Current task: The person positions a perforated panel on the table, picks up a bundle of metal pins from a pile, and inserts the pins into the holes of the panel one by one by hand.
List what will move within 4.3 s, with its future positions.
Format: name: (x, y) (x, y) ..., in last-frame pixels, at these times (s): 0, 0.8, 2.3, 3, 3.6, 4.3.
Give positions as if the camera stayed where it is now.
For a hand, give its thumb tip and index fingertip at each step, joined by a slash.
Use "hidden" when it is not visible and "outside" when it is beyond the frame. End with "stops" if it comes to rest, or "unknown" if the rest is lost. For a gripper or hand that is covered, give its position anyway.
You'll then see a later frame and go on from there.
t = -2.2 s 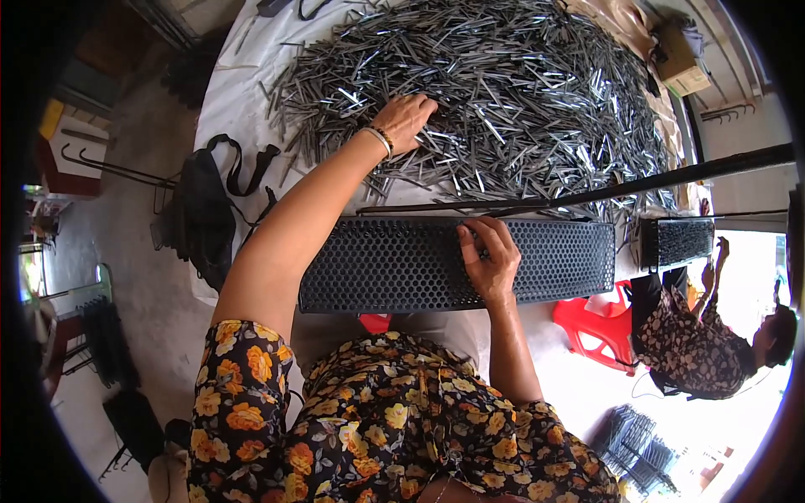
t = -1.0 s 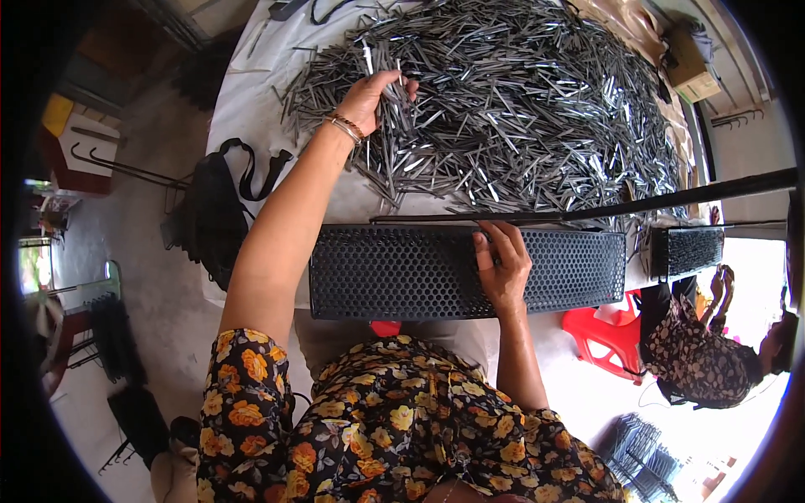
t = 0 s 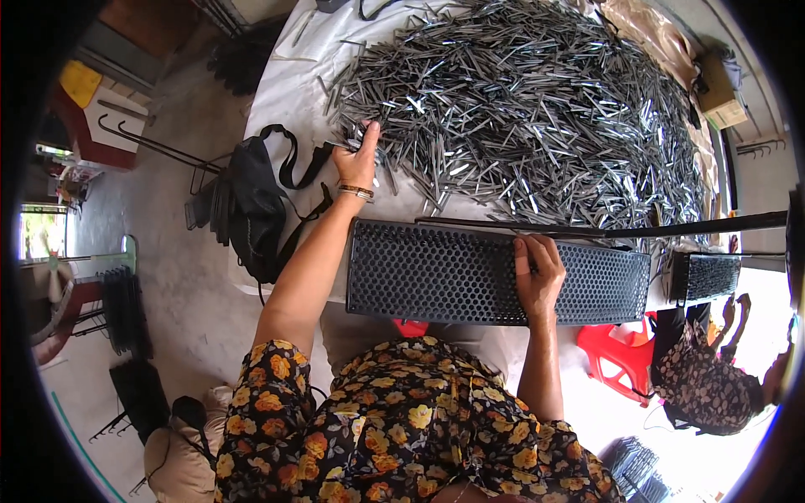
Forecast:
black perforated panel: (502, 275) (499, 275) (522, 288) (509, 280) (496, 269) (496, 269)
bundle of metal pins: (353, 136) (351, 166) (436, 254) (455, 322) (437, 320) (366, 317)
left hand: (376, 125)/(372, 125) (368, 157)/(363, 160) (444, 221)/(449, 230) (471, 330)/(480, 322) (455, 326)/(464, 321) (384, 320)/(395, 306)
right hand: (522, 242)/(524, 237) (524, 242)/(527, 237) (463, 295)/(474, 281) (546, 247)/(549, 241) (487, 289)/(489, 278) (380, 233)/(379, 220)

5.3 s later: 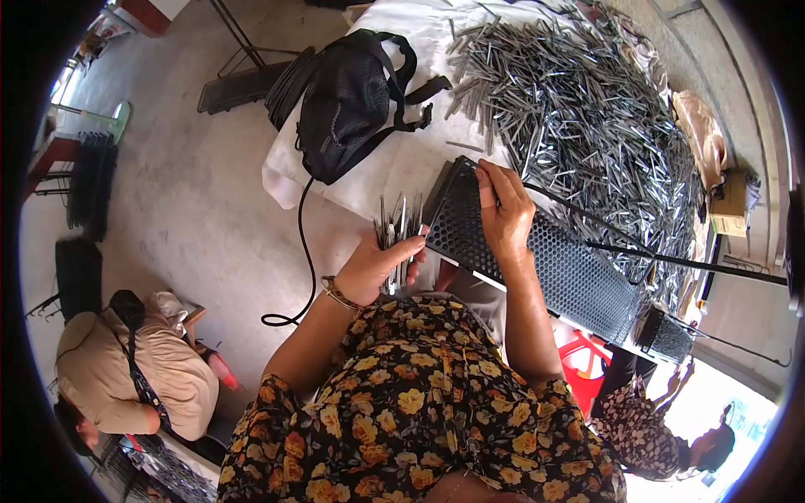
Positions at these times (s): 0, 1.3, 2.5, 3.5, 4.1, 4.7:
bundle of metal pins: (399, 241) (432, 257) (434, 264) (438, 266) stops
single metal pin: hidden (481, 203) (481, 177) hidden hidden hidden
left hand: (420, 239)/(429, 235) (450, 261)/(455, 260) (453, 270)/(458, 269) (456, 273)/(459, 272) stops
right hand: (482, 174)/(485, 164) (495, 190)/(491, 193) (489, 186)/(492, 177) (480, 189)/(484, 172) (480, 189)/(482, 174) (479, 193)/(476, 181)

